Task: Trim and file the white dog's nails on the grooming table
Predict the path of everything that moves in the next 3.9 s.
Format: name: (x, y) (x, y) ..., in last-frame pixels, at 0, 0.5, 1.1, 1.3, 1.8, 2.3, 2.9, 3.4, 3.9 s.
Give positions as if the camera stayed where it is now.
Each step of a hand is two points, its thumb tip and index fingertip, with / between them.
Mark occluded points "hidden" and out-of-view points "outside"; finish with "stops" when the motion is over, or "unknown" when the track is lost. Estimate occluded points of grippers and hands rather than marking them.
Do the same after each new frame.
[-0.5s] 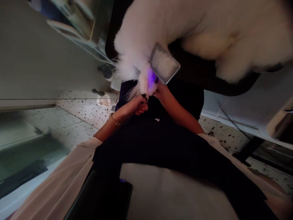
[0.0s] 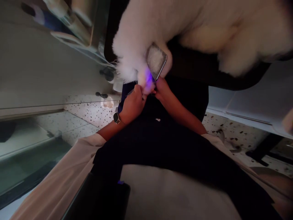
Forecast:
slicker brush with wooden handle: (156, 63) (147, 70) (147, 86) (169, 61) (151, 87) (151, 98) (150, 65) (166, 56) (178, 44)
fluffy white dog: (183, 21) (179, 21) (177, 18) (160, 17) outside outside (160, 6) (153, 7) outside
left hand: (145, 94)/(142, 92) (140, 92)/(141, 94) (135, 94)/(133, 101) (124, 97)/(124, 101) (128, 110)/(126, 117) unknown
right hand: (150, 63)/(149, 79) (155, 65)/(153, 87) (153, 86)/(156, 81) (178, 70)/(183, 70) (160, 84)/(167, 78) (163, 94)/(171, 89) (161, 83)/(161, 92) (170, 51)/(178, 64) (193, 19)/(194, 44)

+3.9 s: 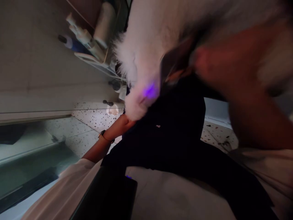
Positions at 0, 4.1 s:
slicker brush with wooden handle: (176, 66) (192, 59)
fluffy white dog: (160, 28) outside
left hand: (135, 120)/(132, 125) (155, 30)/(161, 72)
right hand: (186, 52)/(190, 65) (193, 54)/(176, 77)

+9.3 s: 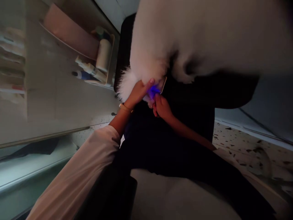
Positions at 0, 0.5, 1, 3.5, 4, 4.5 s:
slicker brush with wooden handle: (158, 90) (156, 103) hidden (191, 101) (220, 83) (259, 60)
fluffy white dog: (188, 34) (197, 41) (204, 42) outside outside outside
left hand: (154, 75)/(154, 86) (161, 71)/(160, 77) (154, 76)/(160, 79) unknown
right hand: (154, 92)/(152, 101) (162, 112)/(162, 119) unknown

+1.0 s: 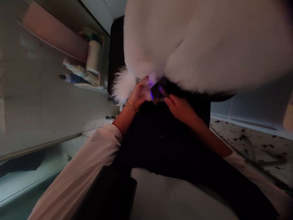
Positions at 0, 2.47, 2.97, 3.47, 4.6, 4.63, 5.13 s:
slicker brush with wooden handle: hidden (186, 97) (210, 80) (239, 58) (208, 62) (216, 59) (202, 84)
fluffy white dog: (192, 43) (173, 0) outside outside outside outside (178, 13)

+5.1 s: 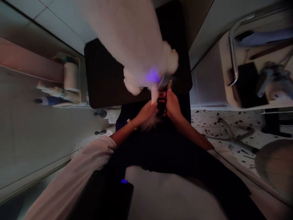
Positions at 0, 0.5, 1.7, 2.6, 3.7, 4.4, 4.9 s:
slicker brush with wooden handle: (168, 84) (171, 101) (172, 115) (198, 133) (211, 128) (197, 130) (169, 113)
fluffy white dog: (133, 37) (144, 57) (142, 56) (146, 57) (152, 72) (152, 63) (150, 63)
left hand: (157, 102)/(157, 106) (152, 94)/(159, 96) (165, 95)/(169, 98) (159, 93)/(165, 94) (162, 90)/(172, 89) (170, 95)/(179, 98) (162, 94)/(174, 95)
right hand: (166, 86)/(160, 95) (163, 109)/(165, 110) (172, 126)/(175, 128) (203, 144)/(207, 149) (212, 143)/(209, 144) (204, 145)/(207, 148) (176, 124)/(177, 126)

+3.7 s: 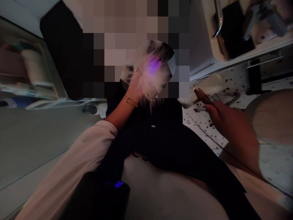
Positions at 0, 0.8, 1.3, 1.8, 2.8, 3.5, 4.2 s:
slicker brush with wooden handle: (199, 93) (187, 101) (156, 88) (196, 103) (168, 66) (209, 54) hidden
fluffy white dog: (126, 37) (123, 24) (120, 24) (120, 27) (122, 32) (125, 31) (131, 46)
left hand: (143, 62)/(153, 55) (153, 66)/(163, 66) (145, 67)/(157, 64) (140, 81)/(140, 84) (131, 93)/(129, 104) (132, 93)/(131, 101) (129, 91)/(129, 102)
right hand: (202, 106)/(200, 110) (195, 112)/(199, 116) (164, 97)/(166, 101) (203, 112)/(206, 114) (180, 69)/(188, 67) (217, 64)/(223, 68) unknown

